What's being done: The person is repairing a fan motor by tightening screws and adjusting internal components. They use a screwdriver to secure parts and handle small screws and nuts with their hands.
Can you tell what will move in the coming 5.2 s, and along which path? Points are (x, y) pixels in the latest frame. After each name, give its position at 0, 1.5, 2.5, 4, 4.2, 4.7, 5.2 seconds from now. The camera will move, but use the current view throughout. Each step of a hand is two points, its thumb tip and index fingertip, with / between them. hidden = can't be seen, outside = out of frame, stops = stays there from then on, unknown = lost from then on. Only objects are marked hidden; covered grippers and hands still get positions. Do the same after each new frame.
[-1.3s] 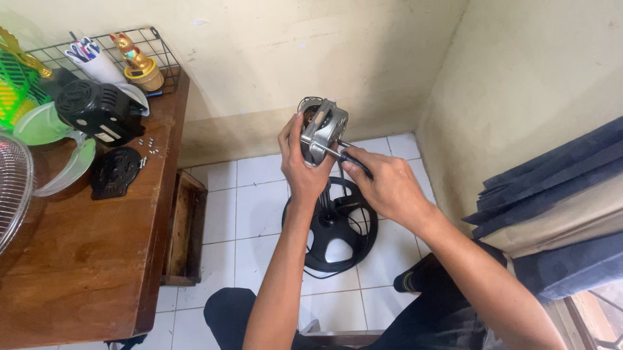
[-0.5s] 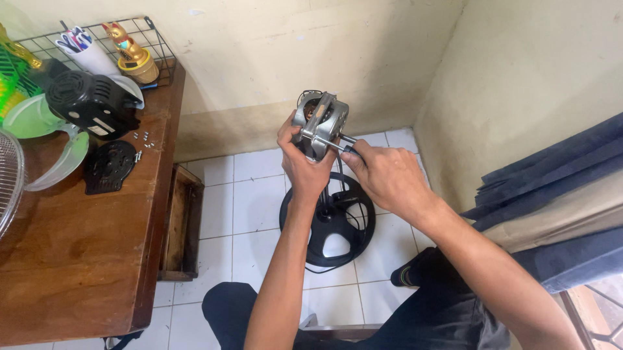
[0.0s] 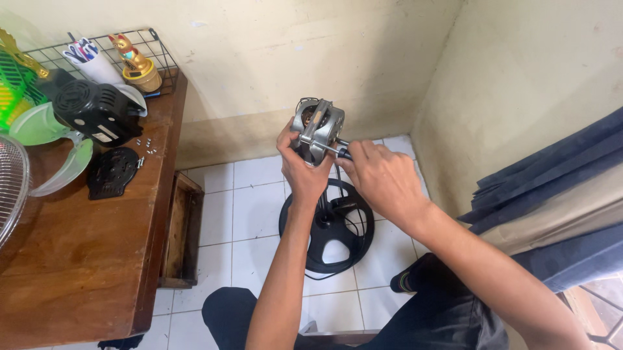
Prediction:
right hand: (339, 161)/(359, 158) (338, 168)/(357, 164) (338, 163)/(357, 162) (337, 160)/(350, 176) (338, 161)/(352, 163) (340, 153)/(349, 165) (339, 168)/(356, 163)

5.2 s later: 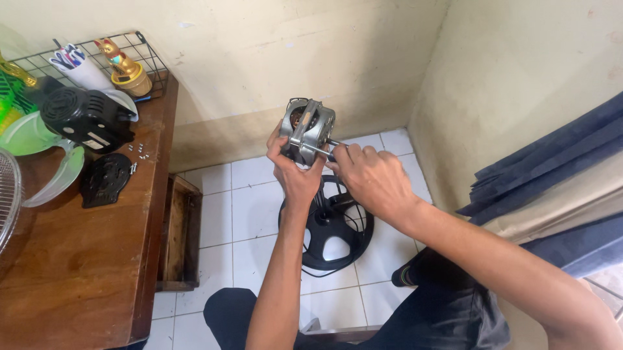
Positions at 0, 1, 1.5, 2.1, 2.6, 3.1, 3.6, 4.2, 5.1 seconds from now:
right hand: (331, 166)/(349, 160) (332, 153)/(345, 174) (332, 166)/(350, 159) (335, 163)/(348, 151) (332, 153)/(335, 166) (334, 170)/(341, 152) (331, 165)/(345, 158) (329, 159)/(340, 162) (330, 149)/(342, 172)

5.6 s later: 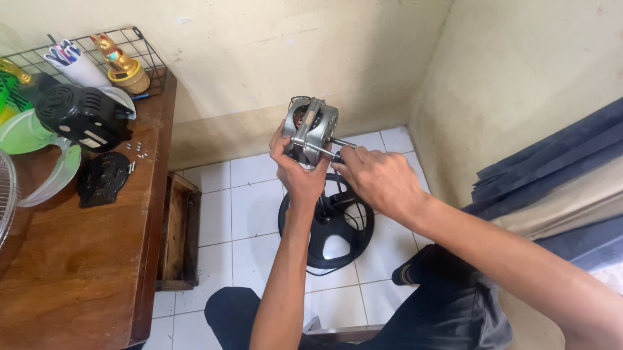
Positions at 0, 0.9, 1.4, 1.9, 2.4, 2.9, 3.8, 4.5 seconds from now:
black-handled screwdriver: (338, 157) (339, 161) (340, 159) (334, 155) (346, 164) (396, 193) (346, 239) (194, 250)
left hand: (331, 147)/(290, 138) (331, 149)/(288, 140) (329, 150)/(289, 140) (330, 149)/(289, 140) (332, 150)/(290, 140) (333, 163)/(290, 137) (325, 238)/(314, 213) (243, 229)/(251, 223)
right hand: (336, 169)/(352, 160) (341, 163)/(348, 165) (343, 170)/(343, 147) (334, 163)/(342, 151) (338, 162)/(344, 158) (374, 183)/(373, 175) (346, 231)/(345, 214) (285, 238)/(283, 218)

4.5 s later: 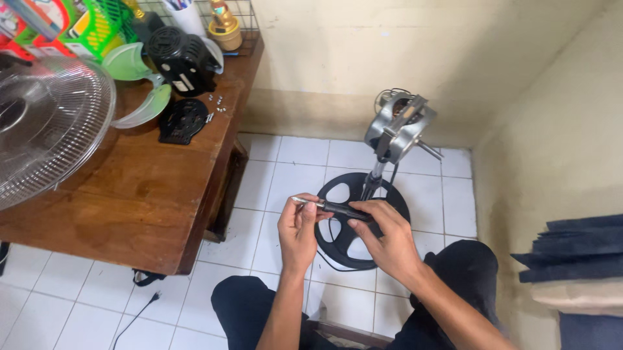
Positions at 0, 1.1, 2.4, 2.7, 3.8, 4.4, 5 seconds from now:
black-handled screwdriver: (336, 207) (180, 141) stops
small silver screw: (209, 118) (209, 118) (209, 118) (209, 118) hidden hidden (319, 172)
left hand: (311, 202)/(318, 199) (179, 151)/(167, 139) (188, 137)/(181, 130) (209, 113)/(204, 108) (200, 103)/(196, 101) (171, 122)/(173, 115) (314, 171)/(315, 167)
right hand: (350, 223)/(353, 204) (198, 147)/(201, 138) (223, 126)/(222, 118) (227, 123)/(224, 117) (227, 126)/(225, 122) (238, 139)/(234, 133) (341, 175)/(332, 173)

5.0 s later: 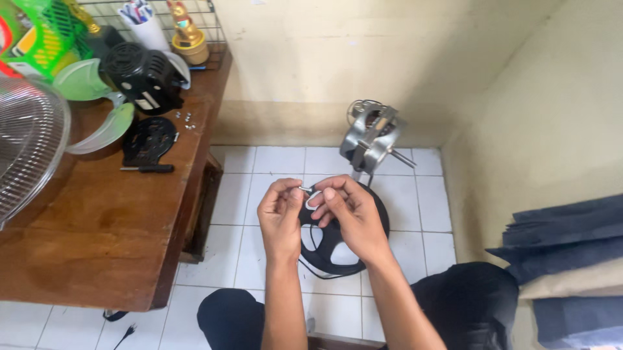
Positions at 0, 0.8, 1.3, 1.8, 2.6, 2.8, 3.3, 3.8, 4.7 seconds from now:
small silver screw: (306, 189) (383, 241) (376, 238) (370, 233) (376, 241) stops
left hand: (300, 189)/(300, 184) (378, 247)/(376, 238) (369, 242)/(368, 235) (365, 236)/(365, 230) (375, 247)/(374, 237) (374, 247)/(372, 239) (377, 246)/(376, 241) (372, 244)/(372, 242) (370, 244)/(369, 243)
right hand: (328, 191)/(319, 189) (397, 242)/(393, 235) (398, 236)/(387, 231) (383, 233)/(375, 241) (388, 243)/(383, 244) (389, 246)/(385, 243) (390, 246)/(385, 248) (390, 244)/(385, 248) (389, 247)/(383, 253)

